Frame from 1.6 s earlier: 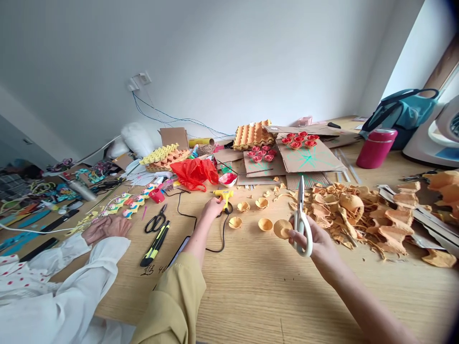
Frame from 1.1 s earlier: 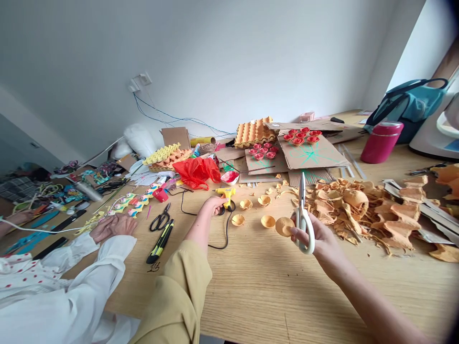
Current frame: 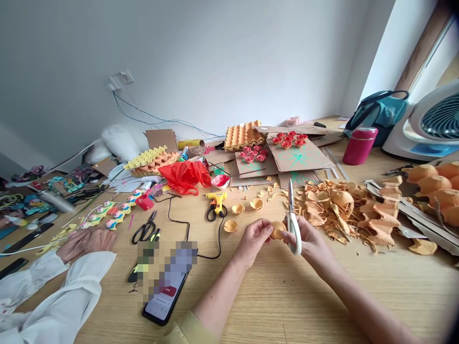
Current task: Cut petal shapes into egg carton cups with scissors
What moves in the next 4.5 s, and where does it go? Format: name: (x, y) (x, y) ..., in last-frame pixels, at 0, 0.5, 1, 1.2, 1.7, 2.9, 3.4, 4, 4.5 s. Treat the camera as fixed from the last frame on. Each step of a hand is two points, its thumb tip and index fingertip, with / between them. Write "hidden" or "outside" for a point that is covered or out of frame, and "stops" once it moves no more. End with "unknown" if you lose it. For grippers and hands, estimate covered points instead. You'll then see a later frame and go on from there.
white-handled scissors: (293, 222) (292, 224) (290, 225) (291, 225) (288, 225) (294, 221) (289, 222) (276, 238) (275, 241)
orange egg carton cup: (278, 230) (275, 234) (275, 236) (275, 236) (274, 237) (274, 230) (257, 216) (245, 210) (250, 213)
left hand: (274, 226)/(274, 230) (275, 235)/(275, 235) (269, 229)/(269, 238) (265, 225)/(266, 234) (267, 225)/(265, 236) (278, 234)/(276, 229) (255, 221)/(255, 218) (243, 215)/(242, 211) (250, 219)/(248, 216)
right hand: (281, 235)/(286, 228) (281, 232)/(283, 229) (278, 237)/(282, 231) (280, 235)/(282, 231) (277, 239)/(282, 233) (282, 229)/(286, 227) (283, 227)/(284, 231) (272, 243)/(278, 255) (270, 245)/(275, 258)

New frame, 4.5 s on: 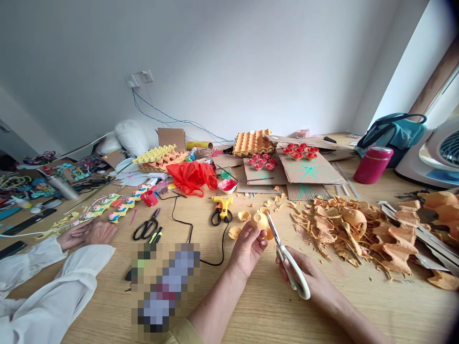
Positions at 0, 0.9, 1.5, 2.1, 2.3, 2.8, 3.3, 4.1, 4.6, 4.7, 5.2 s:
orange egg carton cup: (260, 221) (265, 229) (267, 232) (268, 232) (267, 232) (267, 229) (259, 221) (252, 214) (249, 213) (251, 214) (261, 221)
left hand: (259, 228)/(256, 224) (273, 239)/(269, 234) (277, 243)/(274, 235) (277, 245)/(274, 237) (276, 245)/(272, 236) (274, 242)/(269, 235) (260, 230)/(261, 221) (252, 221)/(251, 222) (246, 219)/(247, 221) (247, 219)/(249, 218) (258, 225)/(262, 229)
right hand: (279, 258)/(283, 272) (283, 263)/(290, 266) (283, 264)/(290, 264) (283, 264)/(291, 266) (285, 264)/(295, 268) (284, 259)/(296, 271) (289, 255)/(285, 269) (280, 258)/(287, 271) (278, 261)/(288, 274) (277, 263)/(290, 275) (281, 265)/(287, 278)

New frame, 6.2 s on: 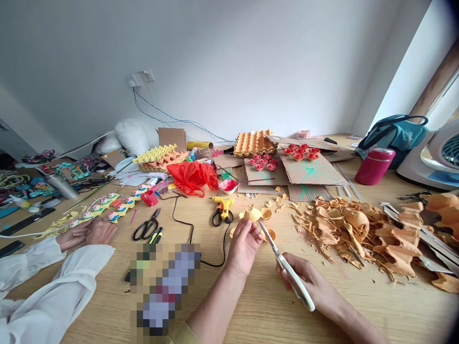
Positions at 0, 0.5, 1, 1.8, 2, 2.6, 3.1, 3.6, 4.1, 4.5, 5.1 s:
orange egg carton cup: (253, 215) (263, 220) (264, 221) (262, 221) (262, 221) (260, 220) (250, 215) (255, 219) (255, 219) (254, 220) (259, 222)
left hand: (250, 220)/(250, 221) (261, 227)/(260, 230) (262, 226)/(262, 230) (271, 228)/(269, 234) (272, 229)/(268, 237) (270, 227)/(268, 231) (250, 220)/(251, 221) (249, 220)/(251, 224) (261, 226)/(260, 228) (261, 225)/(259, 228) (264, 228)/(262, 231)

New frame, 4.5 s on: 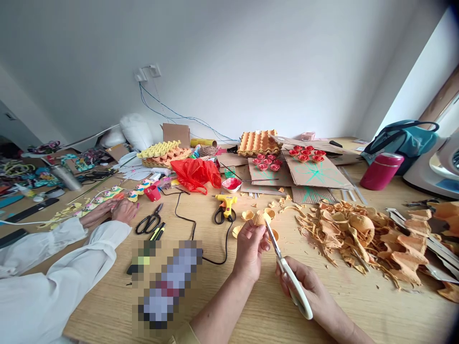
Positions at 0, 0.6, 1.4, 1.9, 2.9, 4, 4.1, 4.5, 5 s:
white-handled scissors: (283, 264) (284, 263) (285, 264) (284, 262) (282, 267) (289, 249) (289, 250) (293, 249) (293, 251)
orange egg carton cup: (258, 220) (264, 221) (265, 222) (263, 221) (261, 219) (256, 224) (255, 224) (271, 224) (265, 220)
left hand: (266, 225)/(263, 228) (269, 227)/(267, 230) (269, 228)/(268, 231) (272, 228)/(269, 228) (272, 226)/(267, 231) (254, 229)/(257, 230) (257, 228)/(258, 229) (269, 227)/(265, 227) (263, 225)/(258, 220)
right hand: (279, 272)/(281, 284) (283, 273)/(281, 283) (282, 270)/(284, 287) (280, 269)/(283, 283) (278, 269)/(283, 284) (288, 264)/(289, 267) (288, 265)/(291, 269) (287, 260)/(290, 263) (288, 262)/(290, 268)

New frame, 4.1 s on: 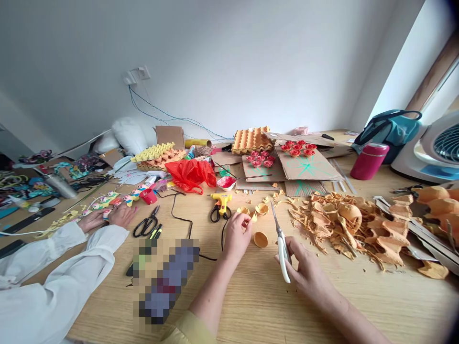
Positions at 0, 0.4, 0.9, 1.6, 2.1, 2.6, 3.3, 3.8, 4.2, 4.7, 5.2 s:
white-handled scissors: (280, 242) (284, 241) (283, 242) (276, 254) stops
orange egg carton cup: (249, 220) (262, 218) (257, 215) (249, 210) (257, 216) stops
left hand: (251, 223)/(252, 224) (260, 221)/(258, 222) (255, 220)/(251, 216) (247, 216)/(246, 214) (255, 220)/(254, 221) (260, 222)/(259, 221) (265, 226)/(261, 227) (262, 224)/(262, 224) (262, 223)/(261, 223) stops
right hand: (279, 256)/(282, 259) (279, 251)/(282, 254) (279, 253)/(281, 259) (270, 265)/(280, 273) (274, 263)/(279, 272) (274, 262)/(279, 272) (274, 264)/(276, 271) (274, 265)/(280, 274) (273, 265)/(279, 275) (274, 262)/(278, 273) (273, 261)/(280, 274)

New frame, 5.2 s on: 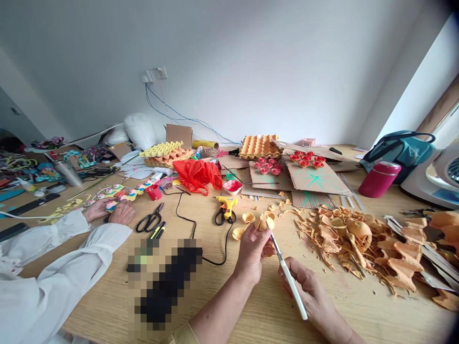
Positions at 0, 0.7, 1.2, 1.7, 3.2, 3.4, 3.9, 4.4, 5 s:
orange egg carton cup: (265, 223) (262, 224) (255, 216) (259, 220) (265, 223) (265, 222) (262, 223) (256, 217) (258, 221)
left hand: (272, 229)/(268, 228) (274, 230)/(268, 231) (254, 219)/(253, 221) (262, 224)/(262, 226) (270, 230)/(267, 231) (269, 229)/(267, 230) (272, 229)/(267, 233) (259, 223)/(258, 220) (254, 225)/(255, 221)

